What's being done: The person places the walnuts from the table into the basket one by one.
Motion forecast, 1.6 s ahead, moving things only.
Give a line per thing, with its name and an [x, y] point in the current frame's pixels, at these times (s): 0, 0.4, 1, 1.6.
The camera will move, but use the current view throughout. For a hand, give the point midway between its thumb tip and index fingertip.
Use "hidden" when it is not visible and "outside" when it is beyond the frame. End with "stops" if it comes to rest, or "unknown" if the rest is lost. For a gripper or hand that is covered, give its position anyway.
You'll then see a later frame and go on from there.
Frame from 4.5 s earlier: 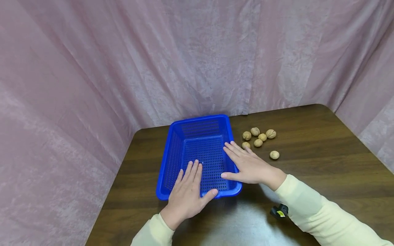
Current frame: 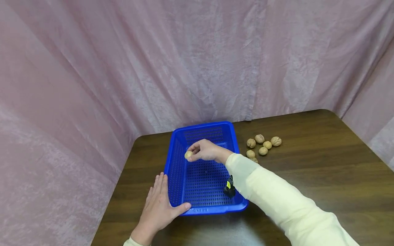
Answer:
small pale walnut: [189, 155] [192, 163] [195, 168] [194, 178]
right hand: [186, 158] [190, 166] [194, 169] [188, 152]

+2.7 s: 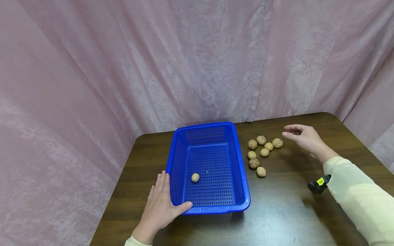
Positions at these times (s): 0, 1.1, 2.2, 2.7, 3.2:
large ridged walnut: [278, 143] [278, 143] [282, 145] [267, 140] [232, 141]
right hand: [281, 131] [271, 143] [277, 145] [262, 141] [227, 142]

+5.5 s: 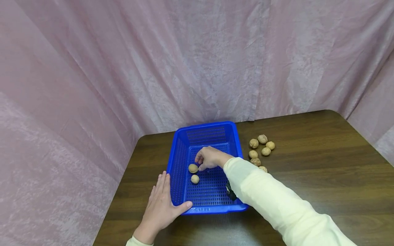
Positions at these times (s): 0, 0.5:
right hand: [195, 165] [194, 139]

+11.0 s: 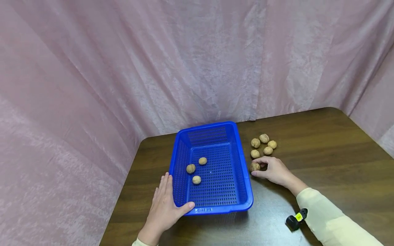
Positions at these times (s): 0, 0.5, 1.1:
dark brown walnut: [255, 167] [264, 150] [245, 138]
right hand: [250, 167] [259, 150] [239, 139]

